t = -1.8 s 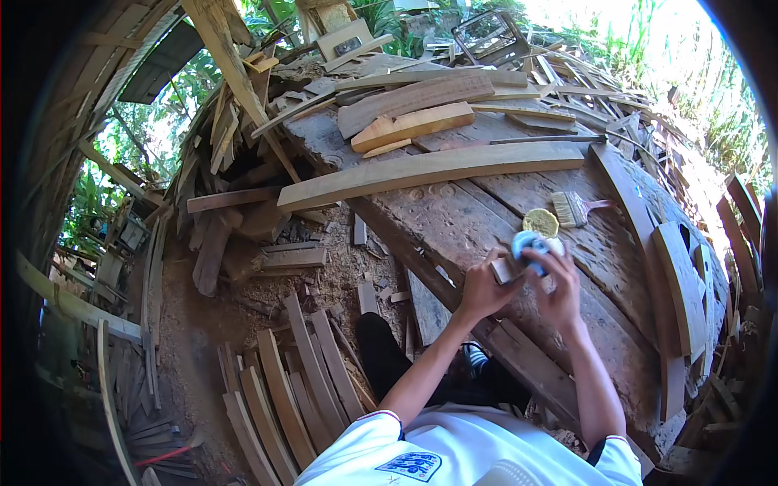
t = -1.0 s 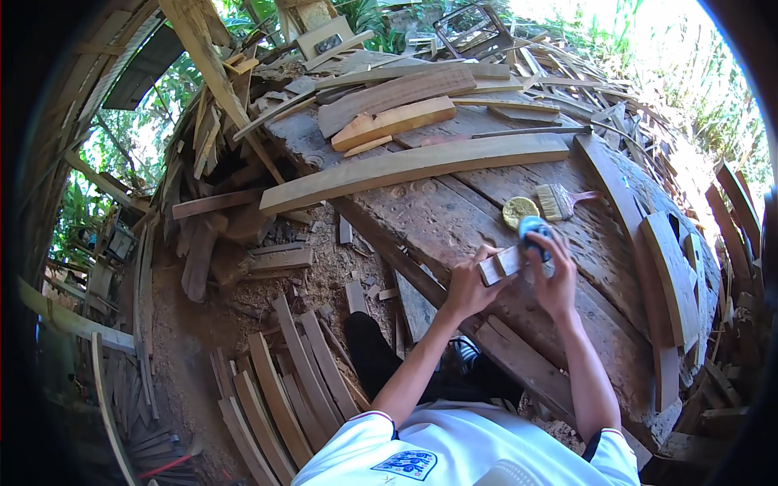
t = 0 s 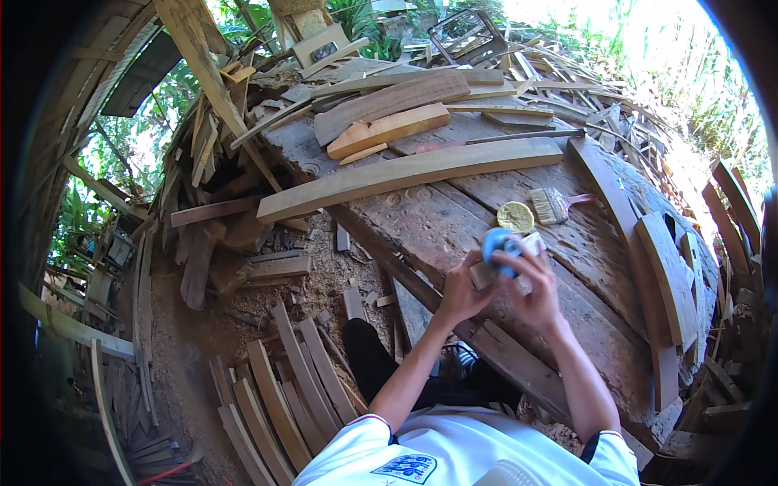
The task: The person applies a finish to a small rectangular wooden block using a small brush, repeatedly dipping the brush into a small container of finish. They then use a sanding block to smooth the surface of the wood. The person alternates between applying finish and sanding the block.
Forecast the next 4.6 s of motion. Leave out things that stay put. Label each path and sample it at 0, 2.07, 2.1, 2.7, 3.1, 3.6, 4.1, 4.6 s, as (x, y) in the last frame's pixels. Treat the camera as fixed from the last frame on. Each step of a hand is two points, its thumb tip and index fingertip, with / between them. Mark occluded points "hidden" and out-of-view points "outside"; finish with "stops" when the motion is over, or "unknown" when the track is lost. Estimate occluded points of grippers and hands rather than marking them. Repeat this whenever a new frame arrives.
round blue sanding pad: (501, 248) (527, 243) (531, 243) (494, 259) (515, 251) (527, 245) (494, 263) (536, 240)
right hand: (506, 276)/(500, 255) (519, 269)/(518, 247) (526, 264)/(527, 242) (502, 285)/(494, 264) (518, 269)/(513, 250) (525, 267)/(521, 245) (500, 288)/(491, 268) (532, 255)/(532, 235)

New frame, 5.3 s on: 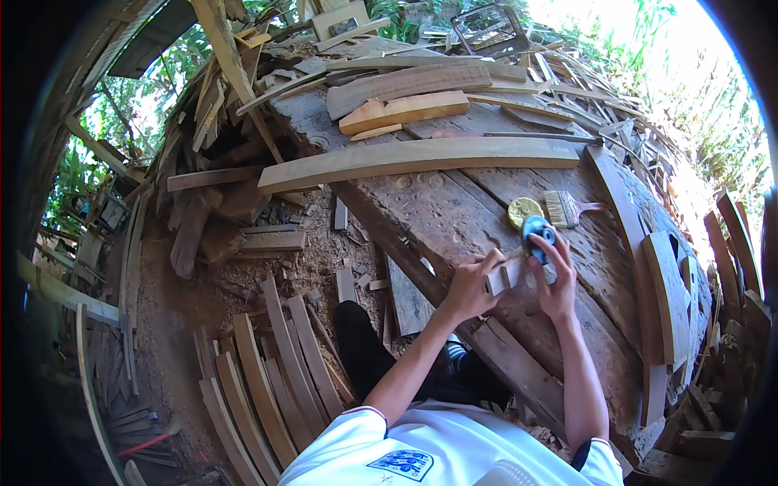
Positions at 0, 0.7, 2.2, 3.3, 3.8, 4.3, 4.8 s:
small rectangular wooden block: (514, 269) (511, 263) (520, 266) (511, 260) (512, 256) (509, 254) (524, 256)
round blue sanding pad: (537, 236) (540, 243) (592, 232) stops
wooden-handled paintbrush: (570, 209) (570, 209) (570, 209) (550, 239) (556, 254) (552, 257) (575, 250)
left hand: (504, 286)/(501, 258) (513, 282)/(502, 259) (519, 281)/(498, 259) (514, 274)/(498, 248) stops
right hand: (531, 262)/(533, 237) (531, 261)/(534, 241) (585, 215)/(583, 190) (580, 223)/(589, 192) (543, 246)/(548, 233) (543, 258)/(549, 241) (563, 251)/(566, 235)

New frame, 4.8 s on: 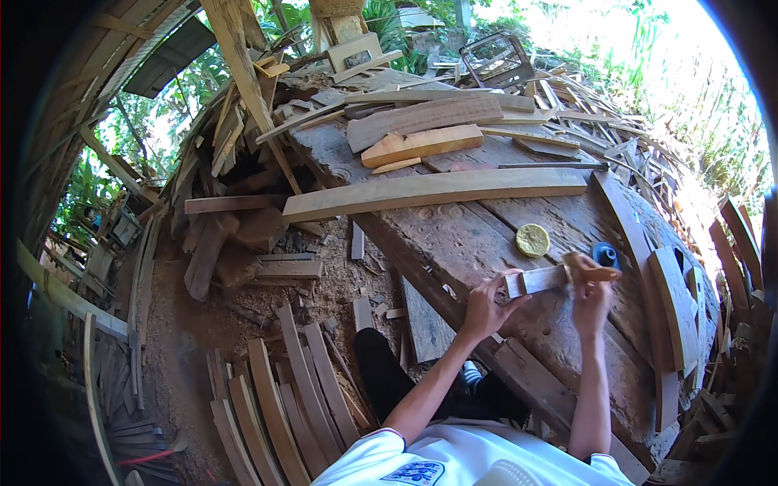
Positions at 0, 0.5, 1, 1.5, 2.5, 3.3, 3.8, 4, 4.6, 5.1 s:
small rectangular wooden block: (540, 279) (537, 278) (534, 277) (524, 282) (527, 279) (523, 287) (537, 282) stops
wooden-handled paintbrush: (586, 271) (584, 270) (586, 266) (567, 272) (535, 285) (560, 277) (544, 287) (587, 266) stops
right hand: (575, 273)/(578, 258) (580, 276)/(582, 261) (583, 270)/(586, 266) (560, 278)/(564, 271) (538, 289)/(535, 275) (552, 286)/(553, 274) (541, 294)/(539, 283) (579, 277)/(583, 270) (570, 276)/(576, 262) (577, 276)/(583, 267)

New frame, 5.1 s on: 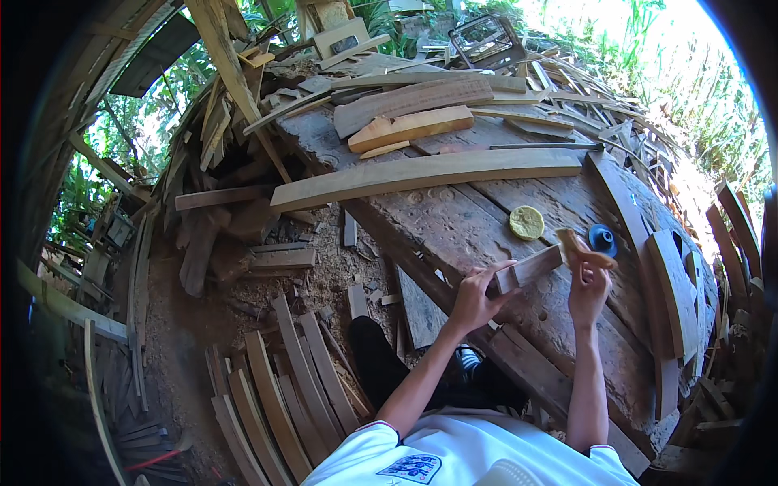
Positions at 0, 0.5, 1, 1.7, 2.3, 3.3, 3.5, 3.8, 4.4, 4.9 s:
wooden-handled paintbrush: (580, 253) (575, 252) (561, 257) (566, 256) (534, 267) (561, 253) (535, 269) (561, 254) (553, 252) (535, 264)
right hand: (574, 260)/(580, 250) (570, 265)/(574, 253) (558, 267)/(557, 257) (563, 264)/(563, 256) (534, 277)/(531, 255) (554, 262)/(559, 253) (534, 274)/(533, 269) (555, 256)/(555, 251) (551, 266)/(554, 261) (533, 272)/(533, 255)

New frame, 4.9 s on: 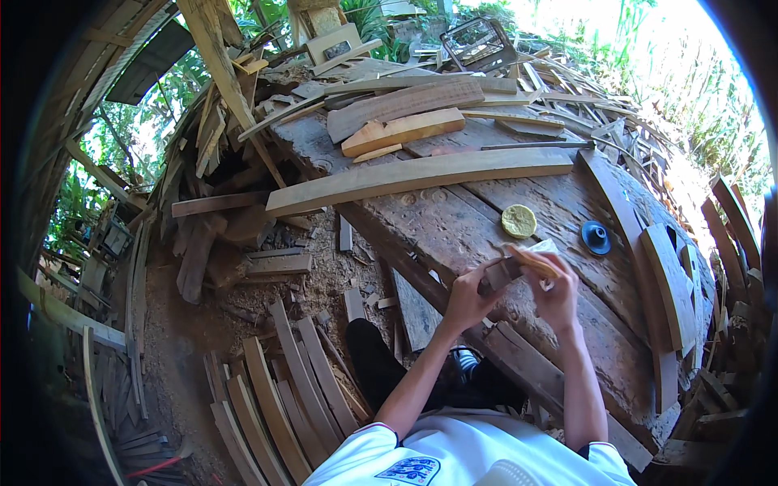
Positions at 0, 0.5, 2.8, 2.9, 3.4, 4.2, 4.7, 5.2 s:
wooden-handled paintbrush: (530, 261) (539, 256) (555, 255) (557, 257) (559, 254) (550, 252) (547, 254) (540, 257)
right hand: (528, 270)/(528, 253) (537, 269)/(536, 264) (543, 266)/(543, 245) (547, 264)/(546, 245) (555, 260)/(552, 247) (549, 262)/(547, 259) (542, 262)/(543, 253) (540, 267)/(538, 258)

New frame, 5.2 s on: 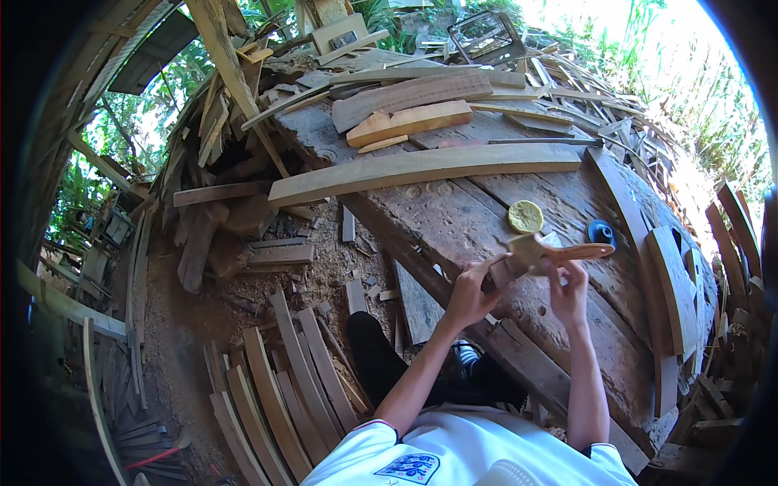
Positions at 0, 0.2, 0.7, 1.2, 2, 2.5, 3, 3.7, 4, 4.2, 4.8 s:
small rectangular wooden block: (515, 265) (522, 262) (518, 262) (524, 263) (518, 265) (520, 266) (518, 266) (518, 264) (520, 265) (524, 264) (482, 255)
wooden-handled paintbrush: (546, 254) (563, 252) (543, 258) (566, 250) (544, 255) (546, 254) (554, 250) (550, 256) (564, 246) (593, 240) (524, 268)
left hand: (510, 285)/(503, 254) (512, 284)/(504, 253) (514, 285)/(502, 253) (515, 287)/(508, 254) (512, 287)/(506, 255) (513, 287)/(506, 254) (512, 287)/(504, 255) (513, 286)/(505, 255) (514, 285)/(508, 254) (504, 285)/(497, 257) (530, 291)/(512, 249)
right hand: (546, 264)/(543, 255) (552, 258)/(556, 257) (541, 268)/(538, 254) (561, 261)/(560, 255) (542, 266)/(539, 255) (549, 264)/(545, 259) (548, 259)/(546, 253) (543, 264)/(544, 263) (562, 254)/(560, 247) (589, 244)/(590, 239) (523, 277)/(520, 245)

